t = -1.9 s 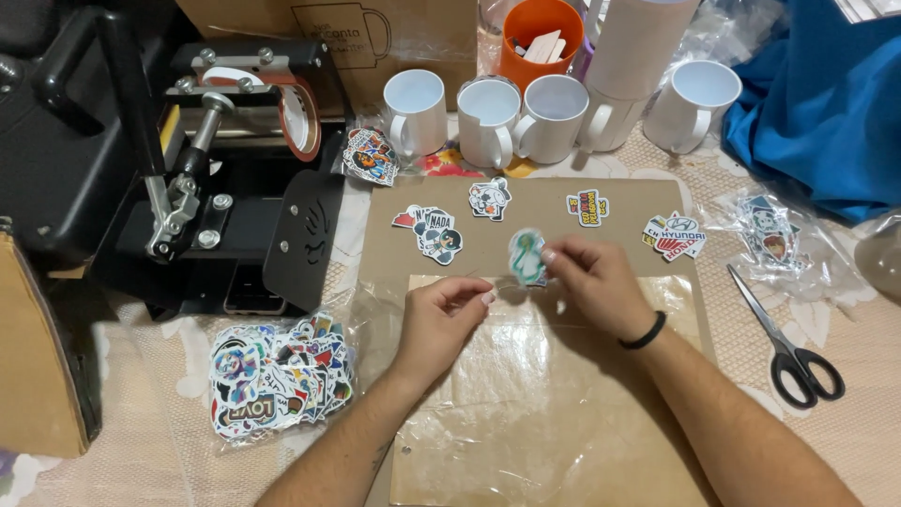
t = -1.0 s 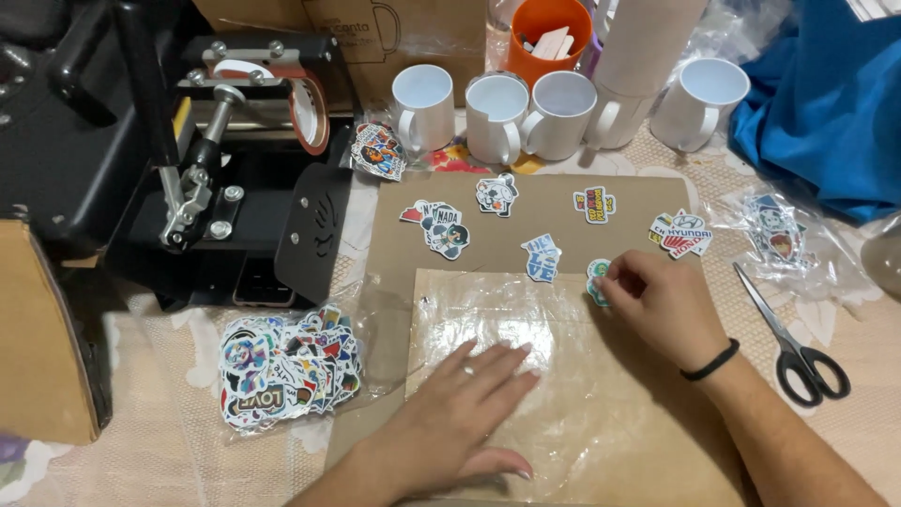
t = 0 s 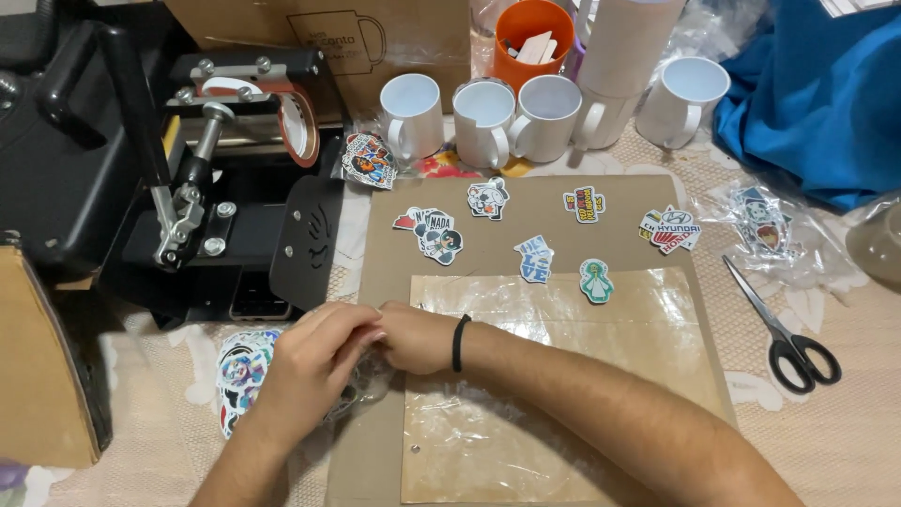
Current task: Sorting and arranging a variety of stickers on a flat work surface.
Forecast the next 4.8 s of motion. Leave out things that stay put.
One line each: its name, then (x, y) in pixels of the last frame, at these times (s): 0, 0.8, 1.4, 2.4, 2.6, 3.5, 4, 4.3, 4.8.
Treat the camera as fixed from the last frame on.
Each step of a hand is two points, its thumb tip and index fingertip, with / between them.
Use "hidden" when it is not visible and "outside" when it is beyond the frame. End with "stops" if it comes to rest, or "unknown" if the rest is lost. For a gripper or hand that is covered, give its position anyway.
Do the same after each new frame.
clear plastic bag of stickers: (282, 377) (290, 375) (309, 366) (290, 375) stops
handful of assorted stickers: hidden hidden hidden hidden hidden (325, 333) (414, 327) (515, 354) (516, 346)
left hand: (376, 332)/(377, 322) (342, 427)/(290, 335) (340, 414)/(283, 337) (342, 414)/(270, 347) (338, 414)/(274, 347) (343, 404)/(291, 339) (317, 400)/(299, 348) (398, 437)/(360, 316) (522, 344)/(528, 304)
right hand: (383, 340)/(378, 352) (312, 359)/(334, 345) (356, 334)/(364, 305) (310, 364)/(312, 350) (310, 395)/(317, 362) (312, 362)/(327, 314) (422, 327)/(421, 303) (525, 355)/(523, 328) (530, 353)/(514, 312)

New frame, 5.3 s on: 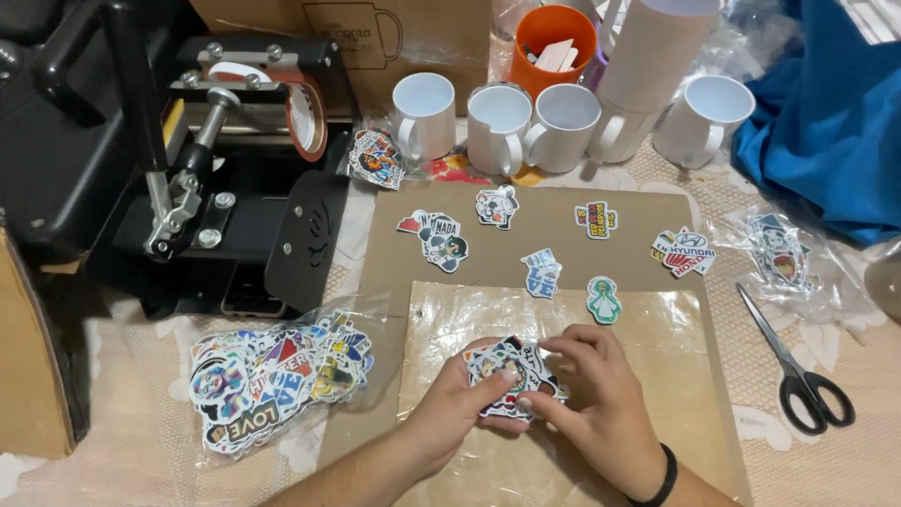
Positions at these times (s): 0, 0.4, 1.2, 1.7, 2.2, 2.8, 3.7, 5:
yellow and black character sticker: hidden (515, 382) (586, 221) (514, 208) (500, 208) stops
white mate lettering sticker: hidden hidden (529, 371) (528, 368) (518, 358) (540, 325) (536, 272) (536, 272)
white sticker with black creature: hidden hidden hidden hidden hidden (505, 364) (508, 359) (585, 245)
left hand: (513, 369)/(513, 348) (532, 405)/(530, 360) (524, 399)/(522, 362) (524, 392)/(522, 361) (510, 373)/(516, 347) (508, 378)/(512, 347) (515, 391)/(506, 340) (515, 390)/(507, 341)
right hand: (526, 396)/(545, 346) (536, 393)/(531, 365) (609, 225)/(621, 201) (524, 208)/(531, 199) (535, 373)/(546, 340) (544, 341)/(549, 336) (522, 368)/(515, 341) (611, 260)/(605, 253)

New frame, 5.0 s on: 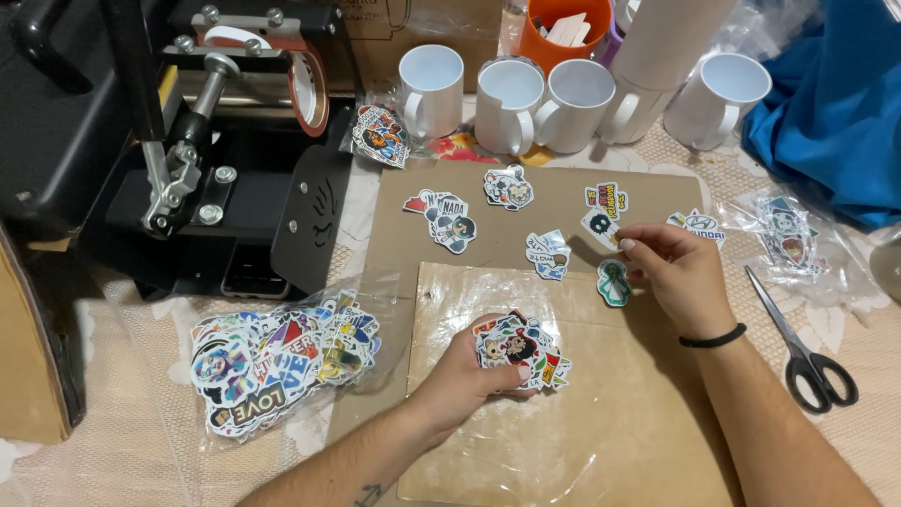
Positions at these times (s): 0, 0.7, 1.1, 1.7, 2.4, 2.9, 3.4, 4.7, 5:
handful of assorted stickers: (518, 353) (520, 353) (522, 350) (543, 387) (534, 372) (540, 387) (527, 360) (558, 430) (452, 304)
white sticker with black creature: (601, 227) (594, 231) (521, 190) (510, 187) stops
red and black character sticker: (518, 345) (518, 346) (519, 345) (541, 376) (551, 348) (496, 252) (452, 225) stops
beige big-eyed creature sticker: hidden hidden hidden (509, 375) (508, 367) (515, 379) (505, 358) (634, 291) (618, 363)
blue and white creature sticker: hidden hidden hidden hidden hidden hidden hidden (554, 421) (446, 298)
left hand: (528, 373)/(518, 324) (529, 374)/(519, 324) (528, 372)/(518, 322) (549, 414)/(556, 360) (543, 394)/(538, 348) (548, 412)/(550, 364) (543, 393)/(543, 343) (564, 471)/(572, 403) (479, 328)/(468, 295)
right hand: (625, 243)/(619, 235) (619, 244)/(622, 238) (541, 198)/(543, 195) (547, 341)/(546, 344) (565, 351)/(549, 328) (507, 258)/(512, 242) (513, 278)/(518, 276) (649, 300)/(641, 271) (625, 346)/(605, 347)

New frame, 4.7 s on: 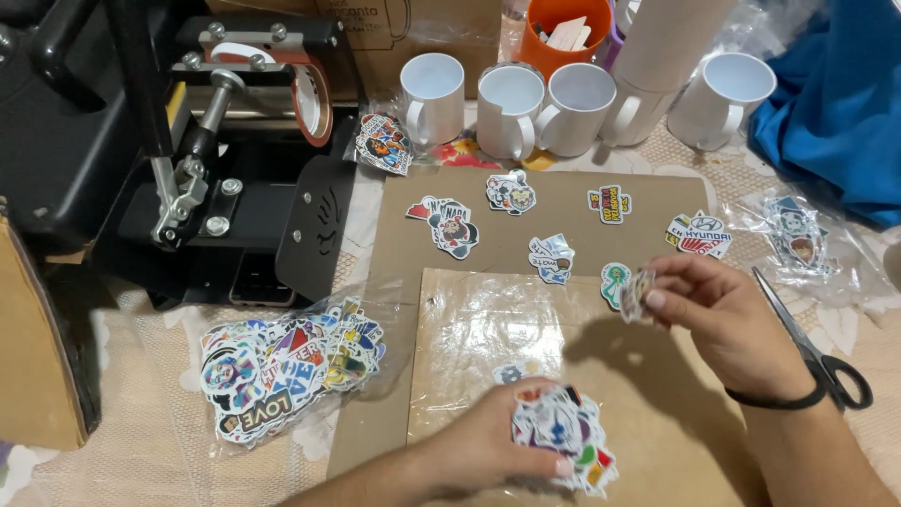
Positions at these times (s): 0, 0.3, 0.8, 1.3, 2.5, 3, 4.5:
handful of assorted stickers: (562, 435) (454, 310) (442, 307) (474, 328) (524, 382) (513, 368) (507, 369)
beige big-eyed creature sticker: (636, 294) (622, 367) (516, 410) (624, 384) hidden (619, 386) (619, 386)
blue and white creature sticker: (558, 425) (450, 304) (434, 300) (466, 319) (534, 369) (645, 396) hidden
purple character sticker: hidden hidden hidden hidden hidden (522, 355) (552, 369)
left hand: (567, 476)/(575, 408) (480, 334)/(470, 300) (465, 325)/(456, 294) (495, 349)/(486, 317) (530, 398)/(535, 365) (522, 384)/(520, 342) (521, 368)/(519, 343)
right hand: (652, 303)/(643, 274) (628, 350)/(608, 351) (521, 401)/(495, 370) (628, 368)/(650, 364) (538, 365)/(541, 356) (620, 389)/(662, 356) (558, 357)/(554, 356)

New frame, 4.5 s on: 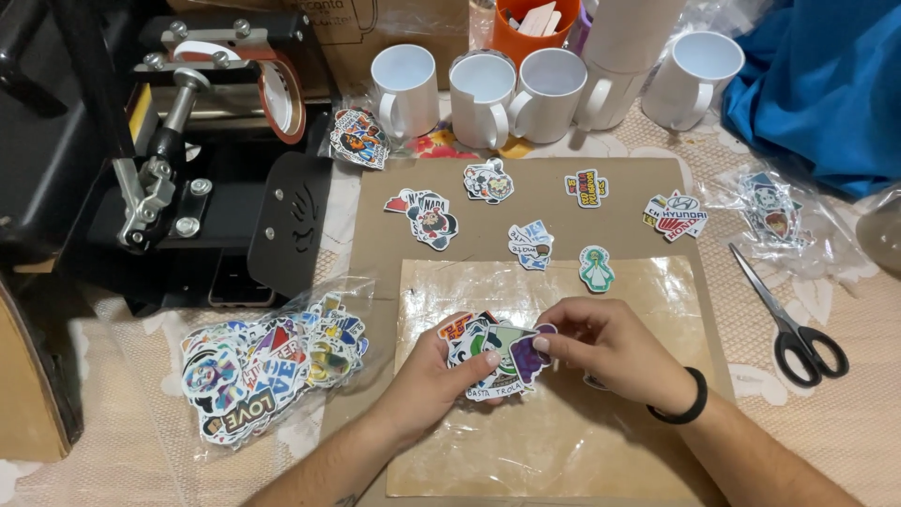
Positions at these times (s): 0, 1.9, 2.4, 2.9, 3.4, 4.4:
handful of assorted stickers: (487, 356) (475, 332) (469, 329) (475, 326) (470, 324) (463, 327)
purple character sticker: (531, 353) (441, 216) stops
pale green alien sticker: (504, 346) (411, 207) stops
bright green character sticker: hidden (483, 328) (480, 323) (498, 313) (484, 182) (488, 317)
left hand: (500, 355)/(499, 330) (467, 358)/(482, 313) (474, 339)/(485, 320) (478, 330)/(490, 309) (477, 335)/(477, 305) (490, 345)/(476, 302)

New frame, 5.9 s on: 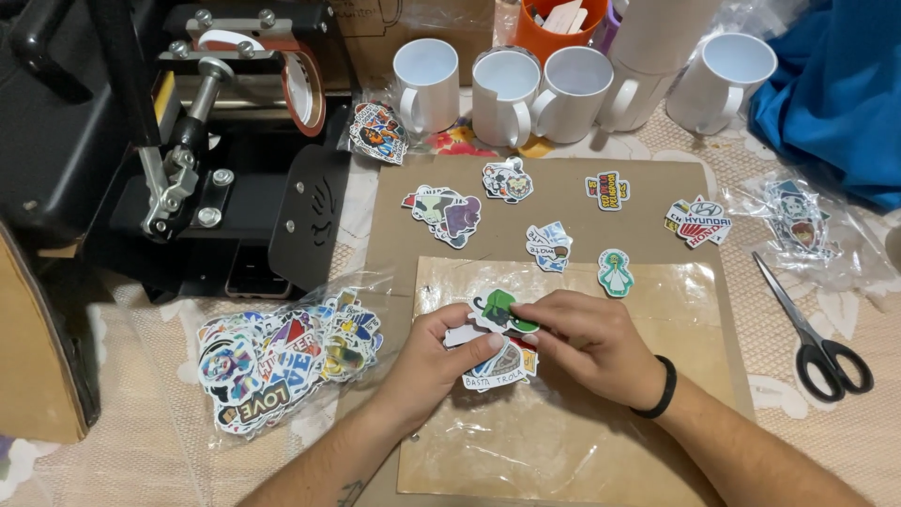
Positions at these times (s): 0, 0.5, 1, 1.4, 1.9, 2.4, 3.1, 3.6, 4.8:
bright green character sticker: (500, 310) (503, 310) (523, 218) (504, 179) stops
left hand: (502, 338)/(506, 322) (500, 337)/(499, 335) (493, 331)/(490, 336) (491, 327)/(489, 332) (468, 308)/(488, 317) (495, 336)/(492, 316) (502, 348)/(497, 330) (499, 338)/(493, 327) (504, 343)/(500, 333)
right hand: (533, 333)/(515, 308) (540, 335)/(521, 319) (545, 232)/(535, 213) (513, 197)/(533, 177) (545, 334)/(531, 329) (521, 335)/(511, 321) (510, 334)/(501, 304) (556, 294)/(557, 292) (523, 323)/(522, 312)

